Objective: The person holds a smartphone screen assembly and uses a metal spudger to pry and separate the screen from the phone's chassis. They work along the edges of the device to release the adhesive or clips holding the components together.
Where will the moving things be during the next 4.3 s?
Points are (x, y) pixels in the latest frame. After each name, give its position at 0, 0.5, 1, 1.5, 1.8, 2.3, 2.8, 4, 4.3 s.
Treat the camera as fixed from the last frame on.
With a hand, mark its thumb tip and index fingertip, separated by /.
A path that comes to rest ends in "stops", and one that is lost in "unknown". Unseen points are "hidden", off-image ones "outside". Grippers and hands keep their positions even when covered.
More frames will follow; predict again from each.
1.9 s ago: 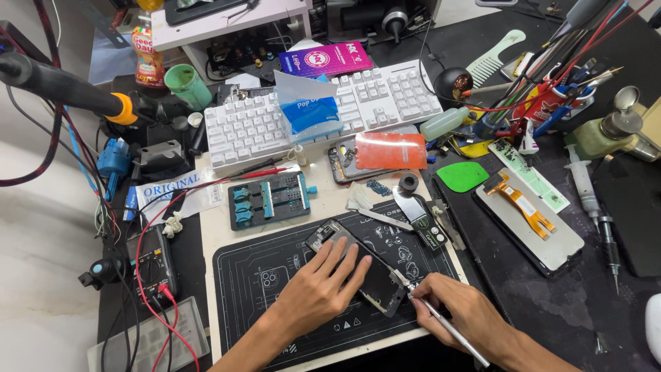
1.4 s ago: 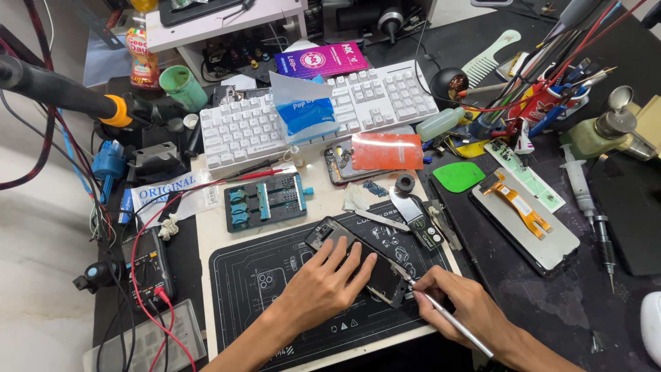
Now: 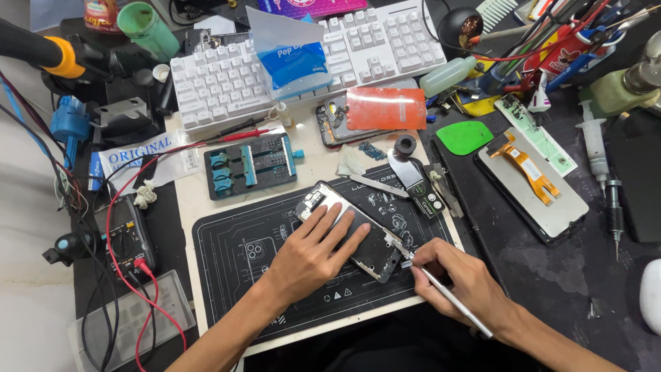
silver metal blade spudger: (442, 288) (466, 311) (476, 313) (454, 281) (445, 287) (446, 285) (445, 283) (449, 283) (445, 279)
right hand: (414, 276)/(419, 263) (440, 293)/(459, 285) (460, 299)/(476, 285) (423, 263)/(425, 257) (414, 273)/(418, 265) (416, 270)/(424, 263) stops

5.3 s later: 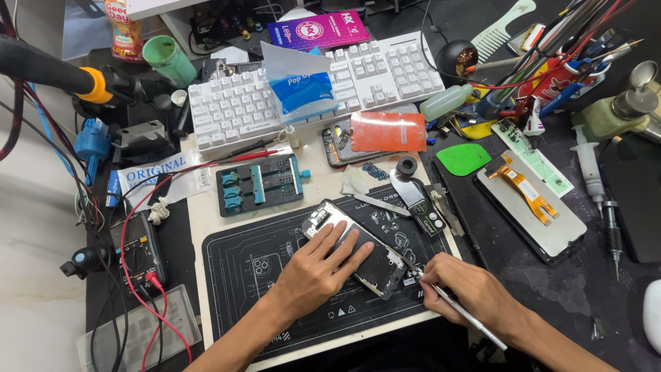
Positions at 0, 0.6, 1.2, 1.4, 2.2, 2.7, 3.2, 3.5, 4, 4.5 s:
silver metal blade spudger: (454, 305) (450, 303) (448, 299) (452, 301) (444, 292) (451, 297) (444, 293) (445, 292) (438, 290) (431, 285)
right hand: (424, 292)/(431, 283) (421, 292)/(429, 283) (421, 289)/(427, 279) (422, 289)/(426, 277) (416, 283)/(422, 273) (420, 284)/(425, 275) (417, 281)/(423, 273) (417, 282)/(424, 273) (409, 282)/(415, 270) (405, 279)/(410, 266)

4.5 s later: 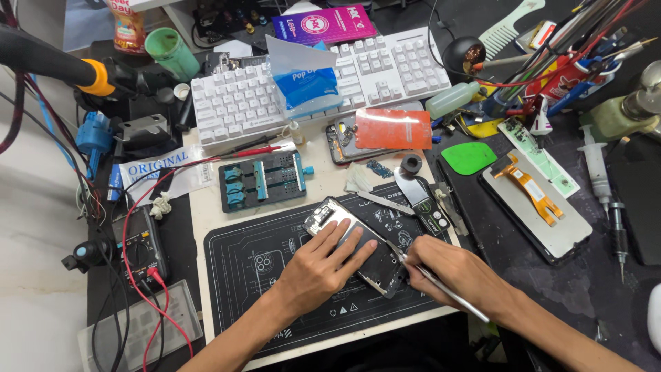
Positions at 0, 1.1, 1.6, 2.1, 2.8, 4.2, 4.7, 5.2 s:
right hand: (411, 278)/(417, 264) (407, 277)/(413, 262) (410, 277)/(415, 266) (406, 275)/(410, 260) (406, 273)/(412, 262) (402, 270)/(409, 259) stops

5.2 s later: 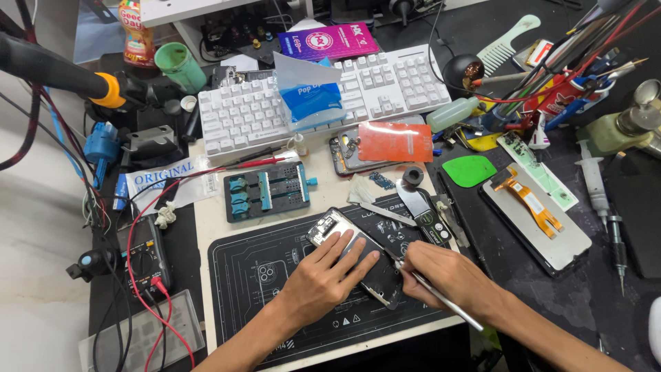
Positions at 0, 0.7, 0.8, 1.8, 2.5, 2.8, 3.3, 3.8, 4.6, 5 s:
silver metal blade spudger: (434, 291) (427, 284) (432, 290) (452, 292) (449, 311) (447, 312) (447, 309) (446, 307) (436, 297) (434, 298)
right hand: (405, 279)/(414, 270) (401, 278)/(407, 268) (404, 277)/(411, 269) (422, 277)/(422, 260) (420, 294)/(422, 280) (418, 294)/(424, 281) (418, 293)/(425, 279) (414, 292)/(420, 278) (409, 287)/(414, 272) (406, 287)/(410, 272)

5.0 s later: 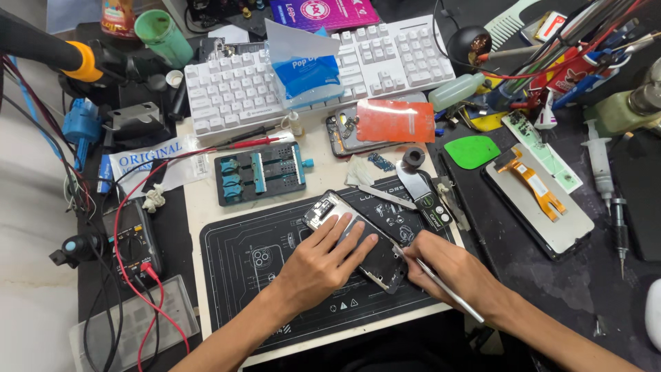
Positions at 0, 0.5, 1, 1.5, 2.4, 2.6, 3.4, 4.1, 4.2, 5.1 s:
silver metal blade spudger: (438, 282) (438, 284) (435, 281) (432, 275) (420, 243) (412, 251) (424, 231) (412, 253) (414, 251) (439, 238)
right hand: (409, 271)/(413, 255) (410, 269)/(416, 256) (404, 266)/(412, 254) (406, 264)/(409, 248) (387, 229)/(392, 226) (388, 231)/(396, 225) (390, 238)/(398, 232) (393, 250)/(397, 233) (393, 251)/(398, 234) (409, 232)/(411, 220)

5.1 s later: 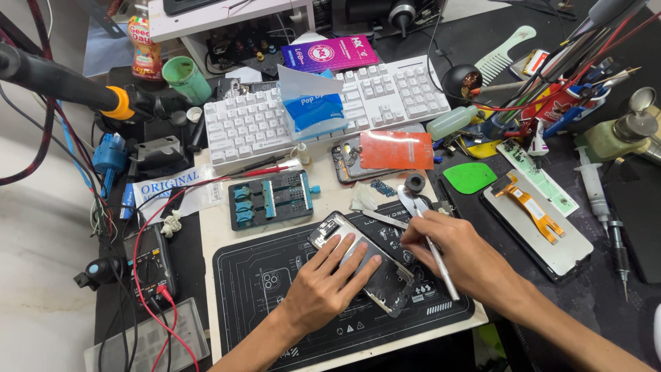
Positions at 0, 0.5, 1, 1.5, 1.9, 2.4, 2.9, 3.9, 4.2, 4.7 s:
silver metal blade spudger: (437, 256) (488, 246) (505, 250) (447, 304) (423, 257) (411, 270) (403, 273) (412, 268) (444, 266) (474, 252)
right hand: (408, 251)/(410, 239) (454, 245)/(452, 236) (463, 229)/(457, 228) (418, 288)/(411, 274) (390, 265)/(397, 256) (394, 260)/(403, 253) (390, 272)/(395, 254) (393, 265)/(404, 252) (418, 248)/(431, 245) (436, 252)/(451, 237)

